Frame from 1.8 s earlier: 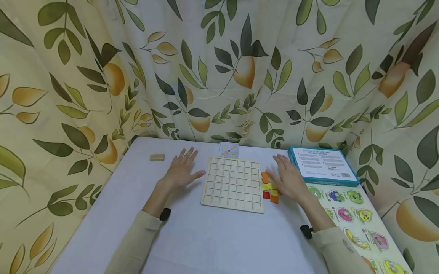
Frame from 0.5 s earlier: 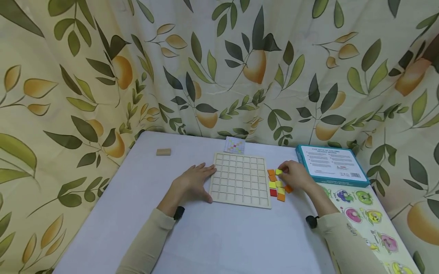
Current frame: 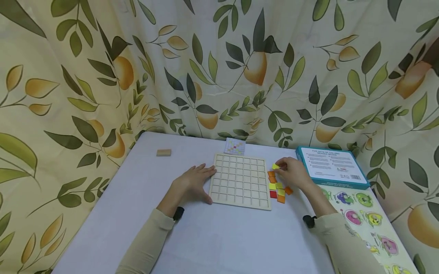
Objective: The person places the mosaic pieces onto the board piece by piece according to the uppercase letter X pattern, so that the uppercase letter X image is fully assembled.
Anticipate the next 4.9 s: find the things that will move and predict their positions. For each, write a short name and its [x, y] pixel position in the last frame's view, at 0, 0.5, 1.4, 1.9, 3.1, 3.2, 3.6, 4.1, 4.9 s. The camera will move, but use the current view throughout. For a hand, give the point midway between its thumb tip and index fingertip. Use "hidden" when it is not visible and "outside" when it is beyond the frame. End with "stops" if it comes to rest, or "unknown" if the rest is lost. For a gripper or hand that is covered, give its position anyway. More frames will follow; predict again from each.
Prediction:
yellow square tile: [276, 167] [261, 161] [243, 159] [235, 159] [225, 163] stops
right hand: [282, 168] [269, 163] [251, 160] [243, 159] [235, 162] [237, 160] [255, 155] [275, 166] [285, 184]

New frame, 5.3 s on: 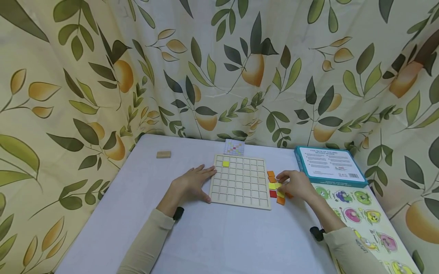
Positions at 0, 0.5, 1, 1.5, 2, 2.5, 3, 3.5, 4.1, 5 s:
yellow square tile: [278, 185] [279, 185] [279, 185] [279, 182] [269, 171] [256, 168] [248, 168] [241, 170] [234, 171] [233, 171]
right hand: [284, 184] [287, 185] [286, 184] [287, 178] [279, 168] [267, 165] [258, 165] [251, 166] [244, 167] [244, 169]

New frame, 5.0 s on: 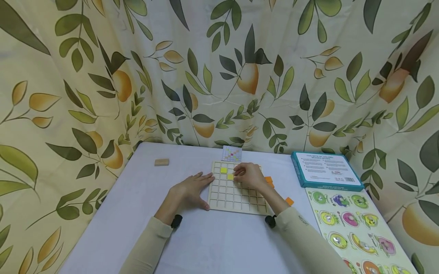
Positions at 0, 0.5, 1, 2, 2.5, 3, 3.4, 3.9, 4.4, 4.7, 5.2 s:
red square tile: [271, 199] [271, 199] [271, 199] [271, 200] [272, 201] [273, 202] [275, 197] [272, 190] [264, 185] [259, 183] [248, 181]
right hand: [242, 175] [252, 173] [268, 176] [278, 199] [278, 200] [280, 200] [281, 195] [280, 188] [271, 182] [266, 180] [256, 179]

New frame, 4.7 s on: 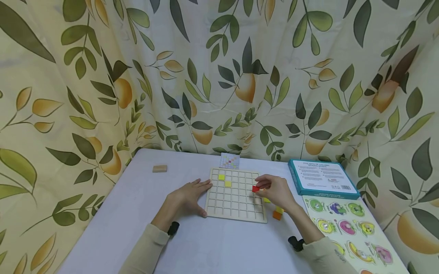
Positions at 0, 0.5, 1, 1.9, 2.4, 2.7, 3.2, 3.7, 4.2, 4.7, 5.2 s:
red square tile: [256, 189] [246, 188] [240, 189] [235, 191] stops
right hand: [263, 186] [253, 185] [247, 187] [242, 189] [242, 189] [248, 187] [266, 187] [275, 196] stops

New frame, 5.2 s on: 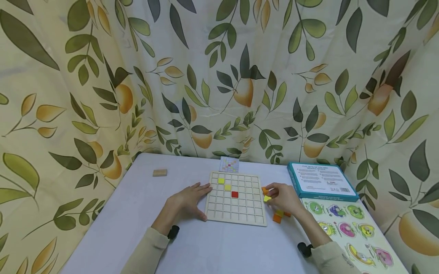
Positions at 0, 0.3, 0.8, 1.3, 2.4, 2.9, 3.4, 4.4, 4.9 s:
yellow square tile: [267, 199] [263, 197] [254, 198] [245, 200] stops
right hand: [273, 196] [270, 194] [260, 196] [251, 197] [250, 199] [262, 193] [280, 202] [285, 211] [286, 209]

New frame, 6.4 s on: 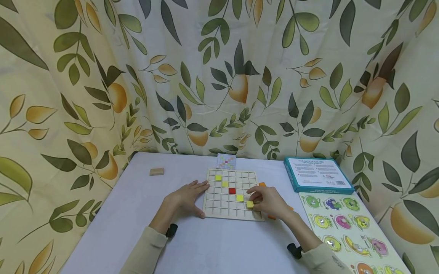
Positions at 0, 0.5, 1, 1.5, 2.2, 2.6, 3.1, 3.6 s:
right hand: [257, 200] [255, 202] [256, 202] [260, 198] [270, 184] stops

